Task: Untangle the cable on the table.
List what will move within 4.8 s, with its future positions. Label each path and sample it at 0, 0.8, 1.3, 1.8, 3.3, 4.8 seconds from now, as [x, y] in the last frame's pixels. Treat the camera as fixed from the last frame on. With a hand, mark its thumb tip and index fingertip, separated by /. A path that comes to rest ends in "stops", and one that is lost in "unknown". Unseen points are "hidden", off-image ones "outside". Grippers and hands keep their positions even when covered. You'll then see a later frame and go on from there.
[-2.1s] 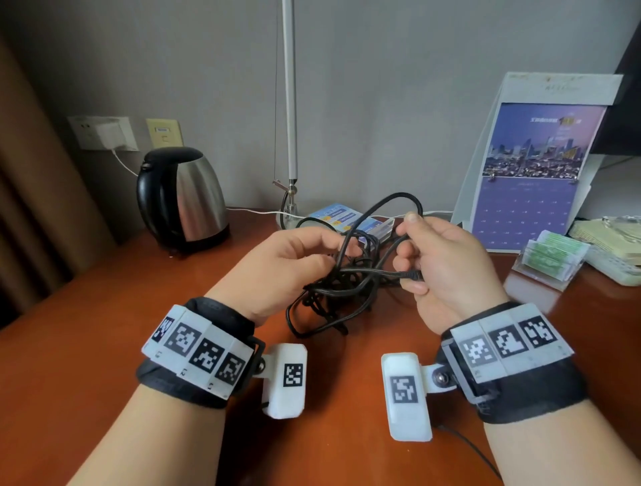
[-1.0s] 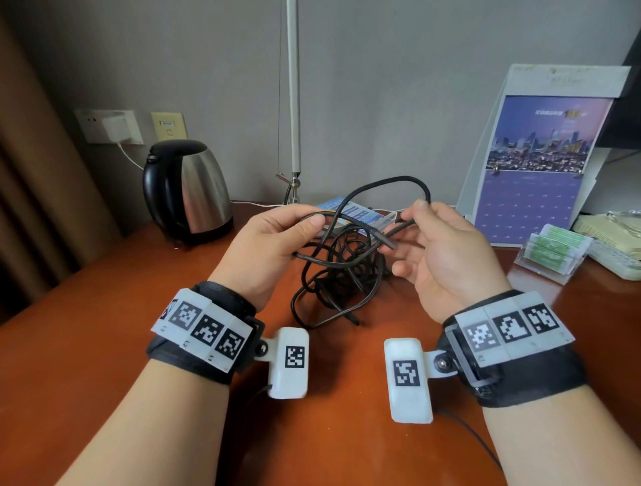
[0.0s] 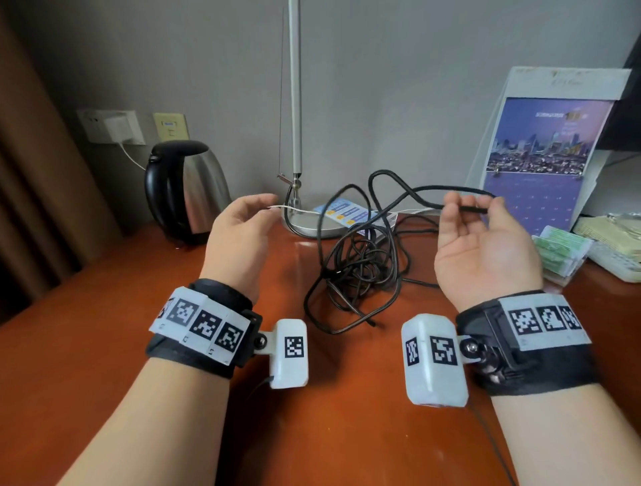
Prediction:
tangled black cable: [363, 259] [360, 258] [380, 246] [402, 270] [431, 309] [416, 295]
left hand: [274, 210]/[275, 197] [323, 213]/[321, 216] [280, 129]/[281, 129] [348, 108]/[345, 118] [407, 285]/[406, 271] [272, 47]/[318, 47]
right hand: [491, 196]/[478, 195] [396, 222]/[389, 215] [410, 218]/[401, 214] [420, 205]/[412, 182] [582, 6]/outside outside

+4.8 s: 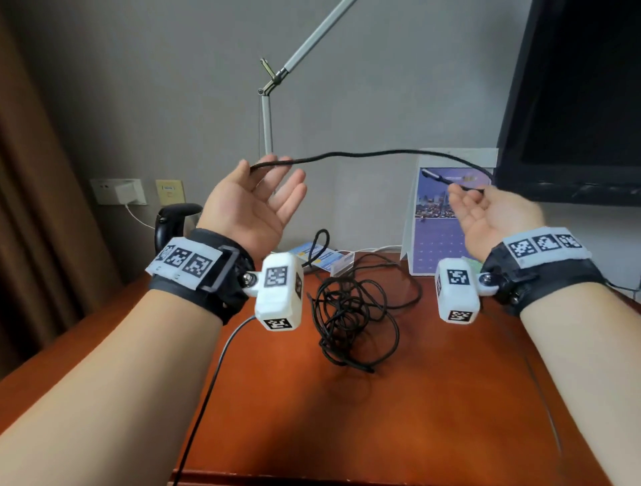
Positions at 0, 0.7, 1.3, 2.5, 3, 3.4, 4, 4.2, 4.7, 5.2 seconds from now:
tangled black cable: [348, 306] [342, 309] [346, 315] [363, 296] [364, 297] [381, 308] [376, 309] [368, 309] [359, 303] [350, 282]
left hand: [249, 163]/[275, 160] [235, 114]/[269, 112] [349, 205]/[341, 193] [226, 191]/[225, 204] [301, 201]/[313, 215] [344, 288]/[352, 317] [362, 299]/[358, 306] [356, 284]/[361, 285] [347, 271]/[352, 271] [317, 251]/[335, 240]
right hand: [481, 189]/[470, 189] [337, 245]/[336, 247] [344, 184]/[350, 201] [381, 178]/[372, 192] [358, 184]/[348, 189] [397, 215]/[370, 215] [381, 221]/[363, 219] [400, 215]/[386, 223] [369, 213]/[350, 222] [385, 196]/[372, 221]

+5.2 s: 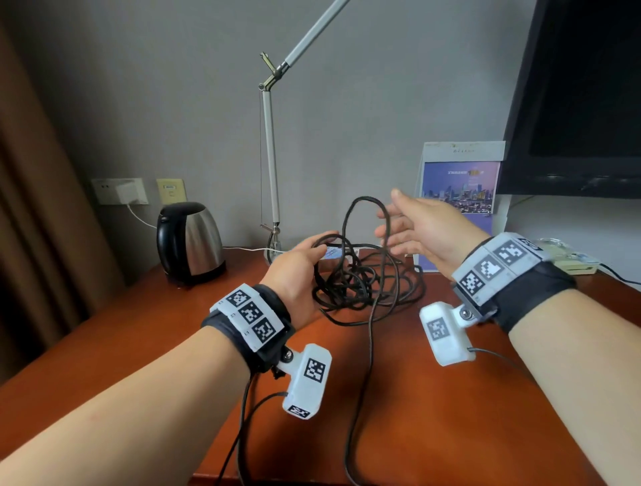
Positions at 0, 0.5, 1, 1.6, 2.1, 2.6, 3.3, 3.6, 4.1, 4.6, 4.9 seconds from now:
tangled black cable: [356, 281] [354, 285] [353, 298] [347, 295] [357, 288] [370, 302] [371, 302] [371, 303] [363, 310] [358, 312] [348, 310]
left hand: [321, 249]/[340, 237] [342, 251]/[352, 254] [336, 264]/[359, 253] [344, 244]/[353, 250] [294, 215]/[306, 213] [344, 237]/[332, 189] [325, 224]/[325, 235] [244, 201]/[251, 212] [348, 262]/[352, 237] [346, 261]/[343, 261] [342, 254]/[343, 256]
right hand: [391, 192]/[377, 218] [335, 206]/[333, 222] [371, 230]/[361, 240] [355, 249]/[372, 262] [401, 246]/[405, 266] [398, 244]/[403, 263] [391, 243]/[398, 260] [404, 251]/[408, 272] [370, 252]/[370, 270] [355, 253]/[350, 268] [361, 259]/[351, 269]

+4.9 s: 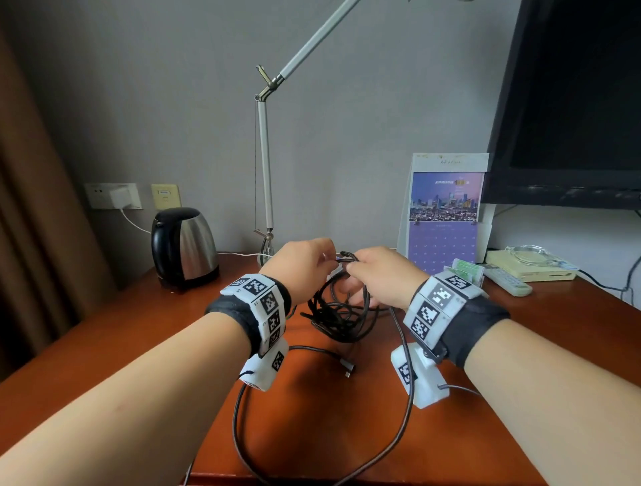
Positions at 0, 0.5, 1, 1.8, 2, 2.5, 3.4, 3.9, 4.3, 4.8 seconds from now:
tangled black cable: [339, 313] [328, 315] [339, 315] [317, 308] [312, 308] [310, 313] [312, 313] [318, 306] [321, 299] [330, 291]
left hand: [334, 259]/[334, 261] [330, 257]/[332, 261] [345, 256]/[343, 262] [323, 250]/[324, 254] [317, 248]/[320, 254] [314, 251]/[314, 255] [318, 252]/[322, 257] [313, 266]/[315, 265] [291, 283]/[300, 282] [283, 263]/[281, 265]
right hand: [351, 264]/[342, 273] [358, 274]/[353, 292] [355, 255]/[343, 266] [338, 260]/[325, 252] [331, 256]/[319, 253] [325, 270]/[317, 264] [341, 264]/[338, 267] [363, 269]/[361, 268] [374, 261]/[374, 256] [391, 255]/[387, 253]

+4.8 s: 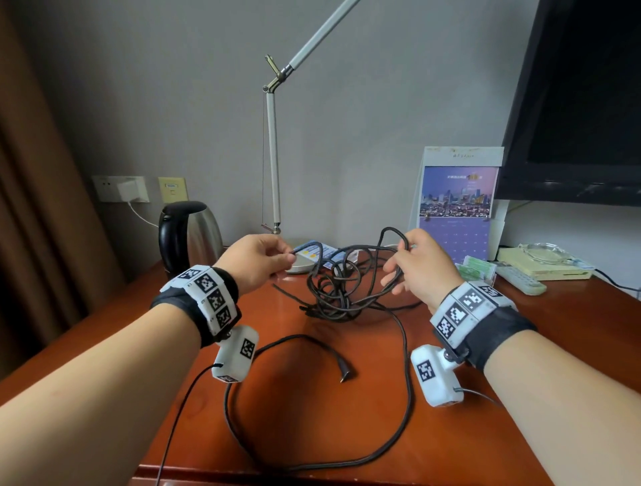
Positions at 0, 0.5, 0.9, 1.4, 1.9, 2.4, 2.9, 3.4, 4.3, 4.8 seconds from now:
tangled black cable: [339, 288] [336, 307] [335, 304] [330, 295] [335, 297] [341, 292] [339, 300] [350, 293] [354, 287] [347, 285]
left hand: [291, 258]/[289, 260] [348, 256]/[351, 250] [335, 248]/[342, 243] [316, 238]/[326, 238] [323, 247]/[329, 242] [292, 275]/[287, 282] [314, 247]/[314, 247] [301, 213]/[302, 210] [363, 255]/[359, 250] [351, 260]/[348, 255]
right hand: [402, 251]/[398, 250] [368, 244]/[365, 244] [366, 242]/[363, 248] [380, 233]/[377, 239] [374, 245]/[374, 242] [389, 247]/[387, 246] [332, 247]/[332, 238] [365, 244]/[366, 273] [400, 164]/[392, 191] [362, 183]/[352, 208]

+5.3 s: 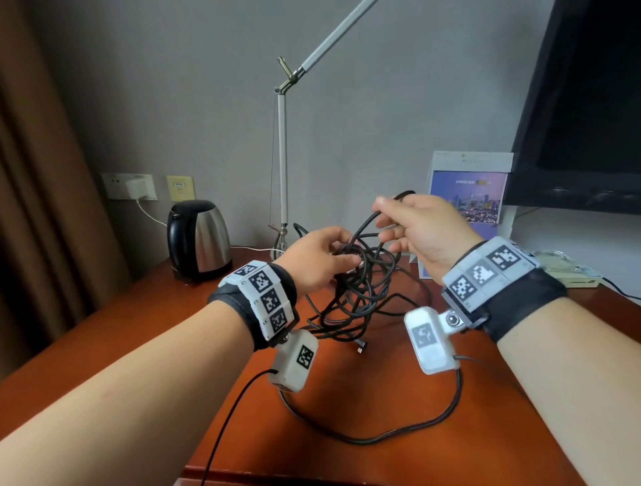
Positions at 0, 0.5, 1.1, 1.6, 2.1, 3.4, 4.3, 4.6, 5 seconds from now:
tangled black cable: [359, 284] [345, 265] [310, 223] [291, 226] [244, 206] [278, 215] [256, 187] [267, 185] [291, 145]
left hand: [356, 257]/[352, 254] [329, 238]/[328, 232] [289, 209]/[294, 208] [276, 212]/[274, 207] [231, 196]/[221, 191] [265, 202]/[256, 198] [248, 177]/[235, 171] [260, 174]/[246, 166] [284, 138]/[271, 131]
right hand: [379, 198]/[375, 214] [390, 236]/[372, 232] [350, 352]/[338, 320] [401, 270]/[393, 262] [453, 259]/[449, 270] [403, 252]/[398, 255] [556, 278]/[566, 283] [503, 303]/[525, 301] [420, 312]/[398, 285]

